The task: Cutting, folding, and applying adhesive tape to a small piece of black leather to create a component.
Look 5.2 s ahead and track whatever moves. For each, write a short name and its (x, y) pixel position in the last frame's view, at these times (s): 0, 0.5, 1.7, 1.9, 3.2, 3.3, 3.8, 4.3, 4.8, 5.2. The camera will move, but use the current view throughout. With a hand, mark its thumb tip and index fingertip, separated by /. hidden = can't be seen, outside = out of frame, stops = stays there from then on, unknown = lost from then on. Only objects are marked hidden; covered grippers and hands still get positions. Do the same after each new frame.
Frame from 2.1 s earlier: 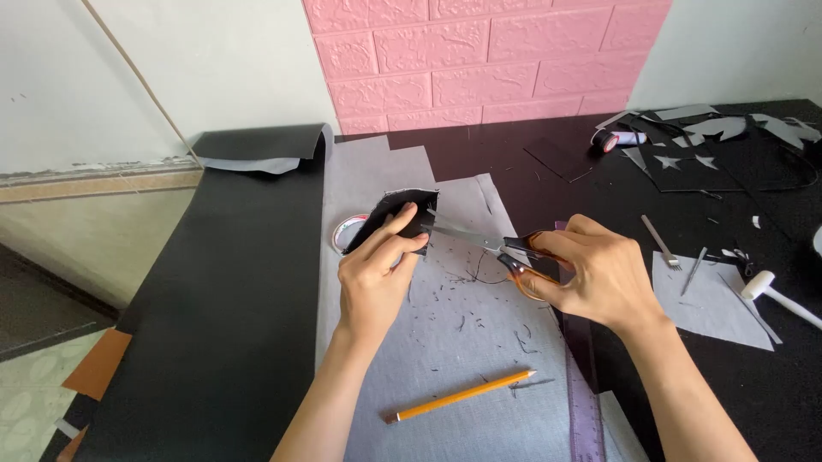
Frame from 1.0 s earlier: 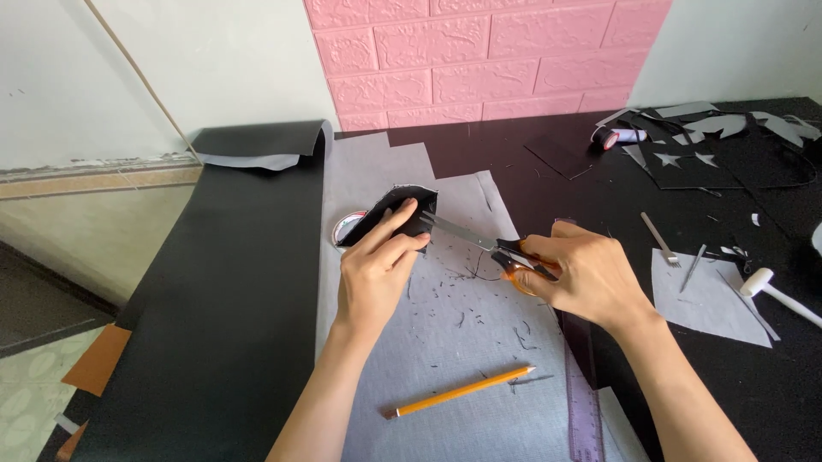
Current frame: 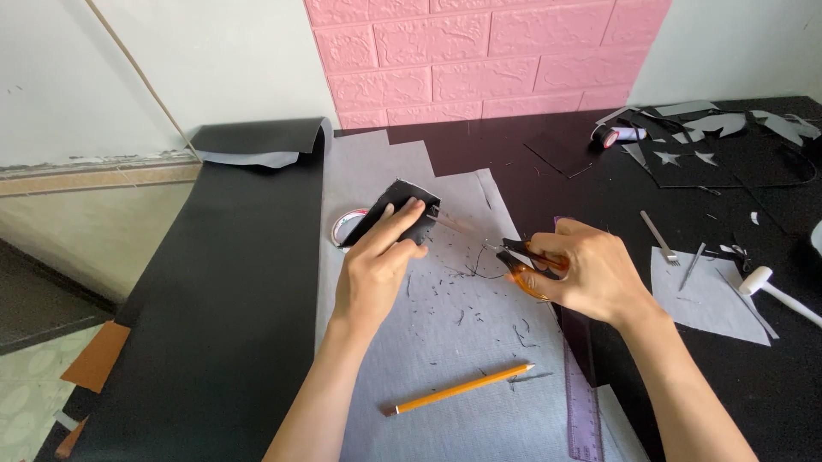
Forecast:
small black leather pouch: (396, 210) (396, 211) (469, 268) (481, 260) (472, 212) (475, 210) (470, 261) (477, 247) (458, 269) (363, 221)
orange-handled scissors: (495, 246) (499, 252) hidden hidden (534, 244) stops
left hand: (422, 238)/(420, 252) (411, 235)/(407, 256) (465, 241)/(439, 204) (473, 244)/(432, 197) (472, 260)/(497, 274) (469, 257)/(495, 271) (467, 243)/(454, 209) (454, 236)/(446, 230) (470, 259)/(452, 264) (353, 196)/(352, 197)
right hand: (519, 277)/(541, 273) (521, 274)/(532, 282) (496, 234)/(487, 230) (504, 233)/(499, 225) (509, 258)/(482, 234) (510, 235)/(494, 253) (504, 247)/(496, 258) (504, 242)/(504, 238) (493, 263)/(493, 249) (685, 195)/(677, 196)

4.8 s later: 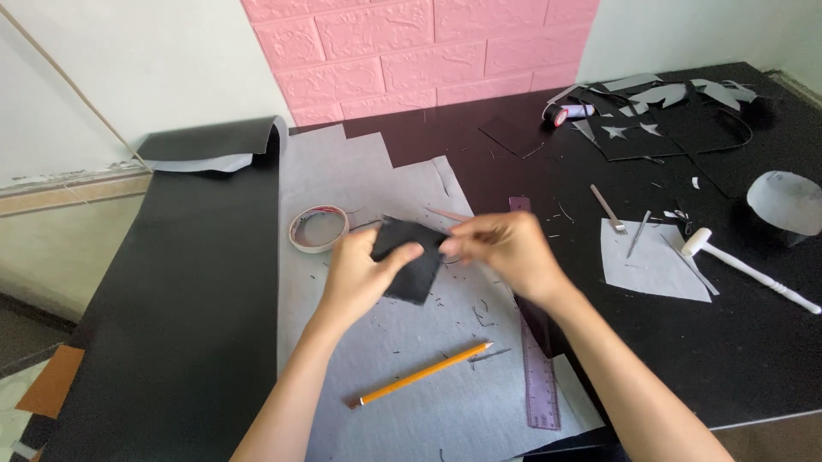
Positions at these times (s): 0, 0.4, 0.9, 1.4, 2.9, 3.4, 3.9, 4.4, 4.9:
small black leather pouch: (410, 258) (309, 218) (253, 217) (310, 223) (387, 290) (387, 290) (387, 290) (383, 291) (385, 248)
needle with black thread: hidden (450, 246) (450, 246) (426, 259) (491, 195) (489, 192) (562, 158) (577, 147) (489, 261)
left hand: (421, 247)/(406, 253) (297, 194)/(300, 195) (236, 193)/(236, 208) (310, 195)/(306, 202) (413, 231)/(414, 238) (398, 223)/(398, 228) (398, 251)/(397, 245) (402, 272)/(394, 249) (369, 218)/(355, 219)
right hand: (443, 248)/(443, 235) (623, 166)/(617, 168) (476, 230)/(470, 224) (431, 256)/(436, 258) (533, 178)/(525, 177) (534, 179)/(525, 177) (558, 166)/(550, 168) (575, 155)/(566, 164) (457, 220)/(449, 221)

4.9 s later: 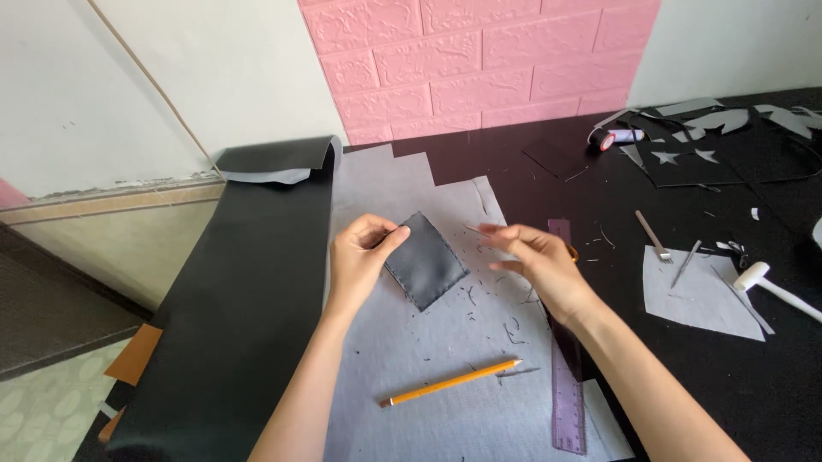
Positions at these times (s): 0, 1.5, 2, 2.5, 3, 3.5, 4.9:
small black leather pouch: (424, 262) (425, 236) (436, 252) (440, 259) (442, 264) (461, 250) (473, 248)
needle with black thread: (524, 282) (473, 287) (495, 287) (502, 287) (499, 280) (505, 280) (496, 250)
left hand: (411, 234)/(398, 233) (406, 229)/(401, 238) (420, 243)/(413, 252) (442, 265)/(431, 266) (442, 258)/(433, 266) (445, 261)/(444, 262) (462, 265)/(468, 262)
right hand: (495, 240)/(486, 241) (461, 284)/(462, 275) (473, 256)/(475, 257) (483, 253)/(474, 246) (482, 239)/(461, 241) (483, 246)/(480, 240) (499, 236)/(494, 234)

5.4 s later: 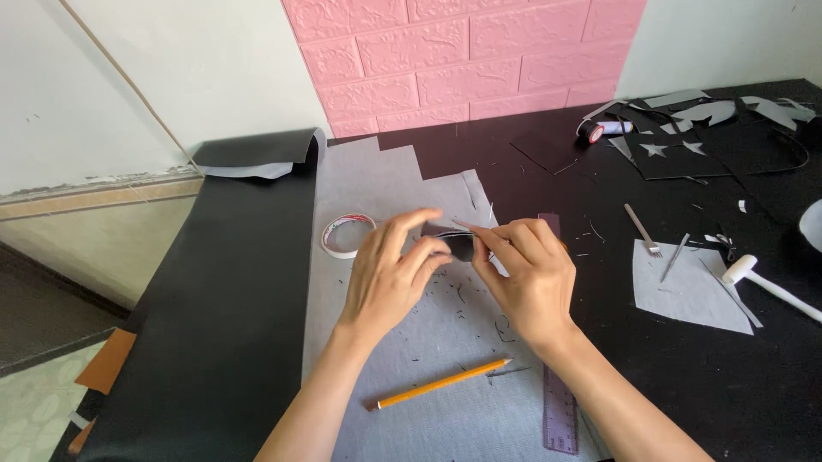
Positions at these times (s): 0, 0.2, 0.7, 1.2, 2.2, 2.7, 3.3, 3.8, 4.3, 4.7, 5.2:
small black leather pouch: (450, 241) (451, 231) (431, 247) (435, 269) (454, 256) (453, 256) (437, 256) (446, 250) (449, 246) (457, 259) (457, 259)
needle with black thread: (482, 229) (481, 223) (509, 221) (481, 296) (490, 284) (502, 292) (480, 296) (489, 291) (488, 292) (503, 296) (496, 293)
left hand: (449, 255)/(442, 250) (456, 271)/(443, 240) (411, 249)/(419, 248) (421, 248)/(422, 262) (453, 272)/(447, 262) (474, 304)/(442, 200) (452, 277)/(425, 206) (455, 283)/(426, 212) (462, 289)/(467, 242) (432, 263)/(436, 258) (446, 275)/(447, 245)
right hand: (486, 237)/(479, 232) (476, 247)/(471, 241) (508, 216)/(499, 216) (447, 276)/(444, 265) (473, 244)/(468, 236) (482, 235)/(470, 235) (452, 271)/(447, 255) (464, 252)/(458, 249) (468, 255)/(460, 244) (476, 241)/(469, 234) (472, 240)/(464, 234)

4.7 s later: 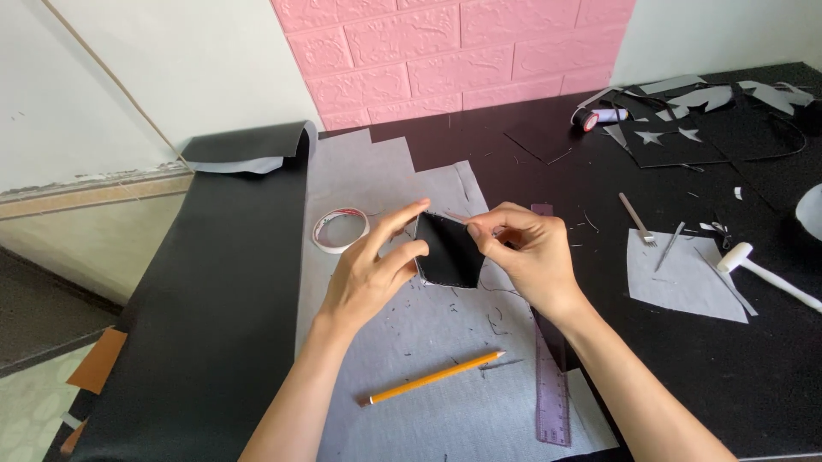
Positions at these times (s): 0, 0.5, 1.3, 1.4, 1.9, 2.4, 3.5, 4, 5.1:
needle with black thread: (496, 287) (489, 285) (481, 296) (476, 297) (485, 294) (483, 292) (495, 283) (503, 273) hidden
left hand: (424, 256)/(428, 251) (438, 267)/(438, 237) (428, 247)/(441, 238) (428, 248)/(443, 241) (427, 244)/(435, 245) (425, 243)/(429, 258) (432, 251)/(446, 250) (434, 250)/(445, 255) (458, 276)/(442, 274)
right hand: (467, 233)/(460, 226) (464, 231)/(456, 225) (442, 259)/(443, 270) (441, 258)/(443, 269) (451, 251)/(448, 263) (445, 260)/(442, 273) (450, 254)/(451, 262) (475, 244)/(473, 237) (461, 253)/(466, 241)

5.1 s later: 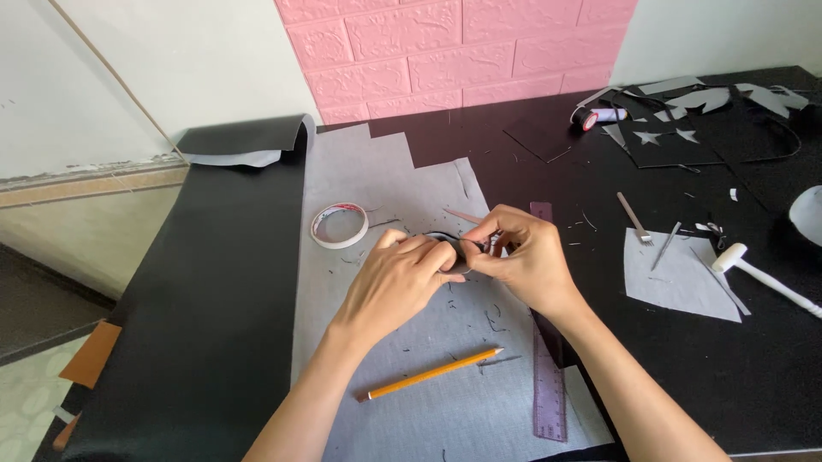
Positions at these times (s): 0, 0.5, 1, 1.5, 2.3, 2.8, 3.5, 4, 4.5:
small black leather pouch: (447, 250) (421, 228) (446, 235) (444, 230) (428, 223) (429, 231) (429, 235) (442, 243) (448, 229)
needle with black thread: hidden (505, 221) (499, 277) (499, 267) (487, 271) (485, 266) (488, 261) (492, 274) (498, 269)
left hand: (457, 273)/(442, 271) (420, 234)/(402, 236) (449, 260)/(440, 253) (445, 263)/(439, 261) (435, 239)/(430, 226) (445, 266)/(437, 230) (437, 266)/(434, 242) (442, 258)/(427, 252) (442, 262)/(429, 260)
right hand: (462, 250)/(467, 238) (490, 203)/(480, 204) (478, 229)/(472, 233) (480, 222)/(475, 216) (472, 229)/(470, 224) (476, 229)/(472, 211) (473, 229)/(468, 211) (468, 231)/(464, 229) (480, 218)/(478, 216)

